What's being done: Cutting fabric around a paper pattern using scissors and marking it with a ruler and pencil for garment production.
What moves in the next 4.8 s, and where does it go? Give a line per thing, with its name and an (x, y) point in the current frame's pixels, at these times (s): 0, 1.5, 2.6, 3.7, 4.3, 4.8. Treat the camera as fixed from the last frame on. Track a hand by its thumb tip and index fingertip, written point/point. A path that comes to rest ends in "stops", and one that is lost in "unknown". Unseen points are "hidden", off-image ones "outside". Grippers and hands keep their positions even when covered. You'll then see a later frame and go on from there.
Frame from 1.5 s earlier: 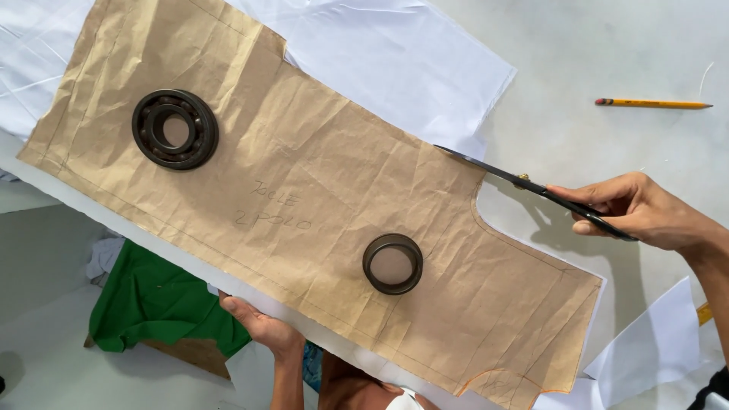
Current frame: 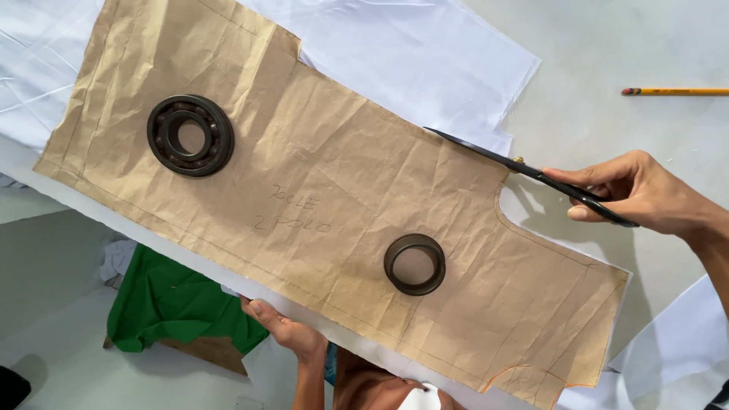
black tailor's scissors: (529, 172) (501, 167) (475, 153) (451, 144) (440, 137) (432, 129)
left hand: (252, 307)/(239, 292) (378, 127)/(341, 89) (377, 128)/(331, 105) (376, 128)/(331, 101) (375, 128)/(329, 99) (372, 124)/(324, 98)
right hand: (571, 217)/(546, 176) (536, 220)/(514, 172) (508, 208)/(489, 158) (482, 197)/(465, 149) (472, 190)/(455, 144) (465, 182)/(447, 133)

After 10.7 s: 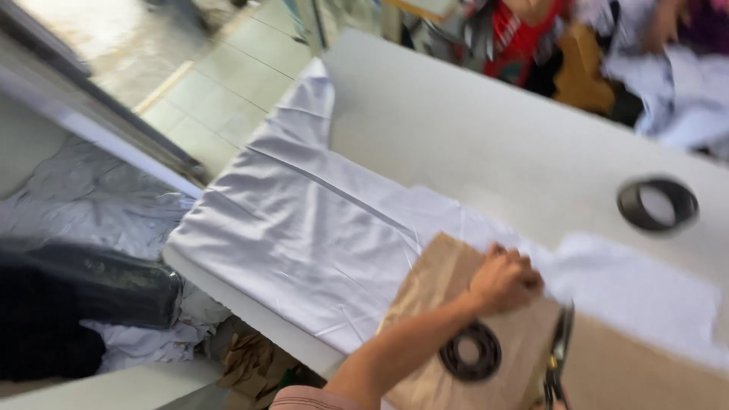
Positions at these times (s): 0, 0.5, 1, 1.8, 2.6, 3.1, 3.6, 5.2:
black tailor's scissors: hidden (552, 375) (554, 371) (541, 366) (536, 366) (538, 365) (536, 359) (581, 353)
left hand: (532, 288)/(534, 283) (546, 284)/(541, 288) (545, 280)/(540, 286) (545, 282)/(544, 286) (546, 282)/(545, 285) (543, 284)/(543, 283) (544, 282)/(544, 281) (537, 297)/(530, 302)

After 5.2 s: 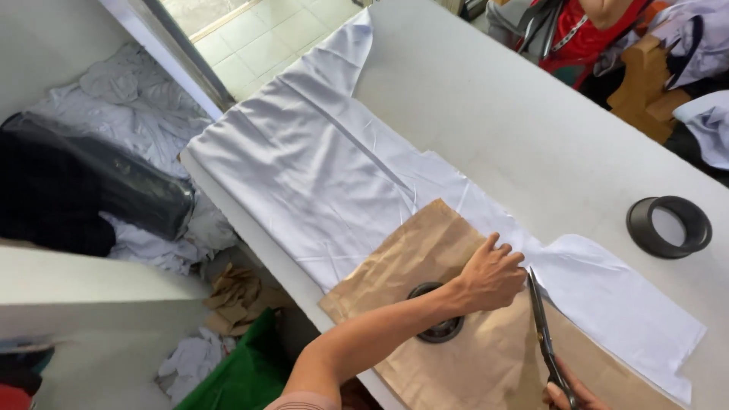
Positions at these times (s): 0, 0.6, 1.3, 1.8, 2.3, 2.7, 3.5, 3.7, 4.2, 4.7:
black tailor's scissors: (546, 347) (592, 341) (599, 337) (601, 335) (601, 335) (594, 326) (581, 315) (575, 309) (569, 305) (562, 300)
left hand: (518, 282)/(511, 285) (511, 293)/(525, 268) (511, 301)/(526, 268) (510, 301)/(527, 269) (509, 298)/(525, 269) (510, 298)/(525, 269) (512, 294)/(523, 269) (510, 286)/(510, 267) (473, 257)/(483, 256) (478, 255)/(467, 226)
right hand: (549, 386)/(554, 356) (617, 386)/(599, 347) (641, 384)/(612, 347) (641, 381)/(614, 341) (644, 383)/(617, 340) (636, 377)/(609, 332) (621, 364)/(595, 321) (612, 358)/(588, 315) (607, 353)/(584, 310) (599, 348)/(577, 307)

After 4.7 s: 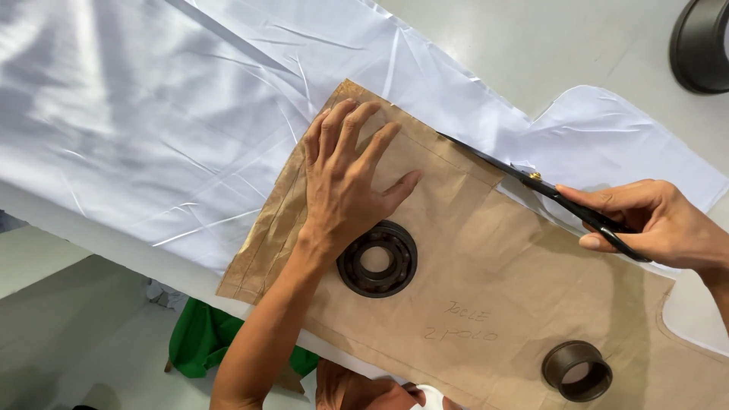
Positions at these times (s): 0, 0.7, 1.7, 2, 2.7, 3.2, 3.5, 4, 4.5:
black tailor's scissors: (541, 187) (529, 184) (502, 170) (495, 164) (485, 156) (476, 149) (471, 145) (467, 142) (464, 141)
left hand: (421, 168)/(397, 126) (420, 166)/(394, 126) (421, 164)/(385, 131) (422, 165)/(385, 132) (418, 160)/(381, 134) (417, 161)/(378, 142) stops
right hand: (584, 246)/(560, 193) (571, 241)/(546, 188) (540, 231)/(517, 176) (533, 223)/(513, 168) (523, 217)/(503, 159) (515, 208)/(495, 153) (512, 203)/(492, 147) (505, 200)/(484, 146) (504, 198)/(483, 144)

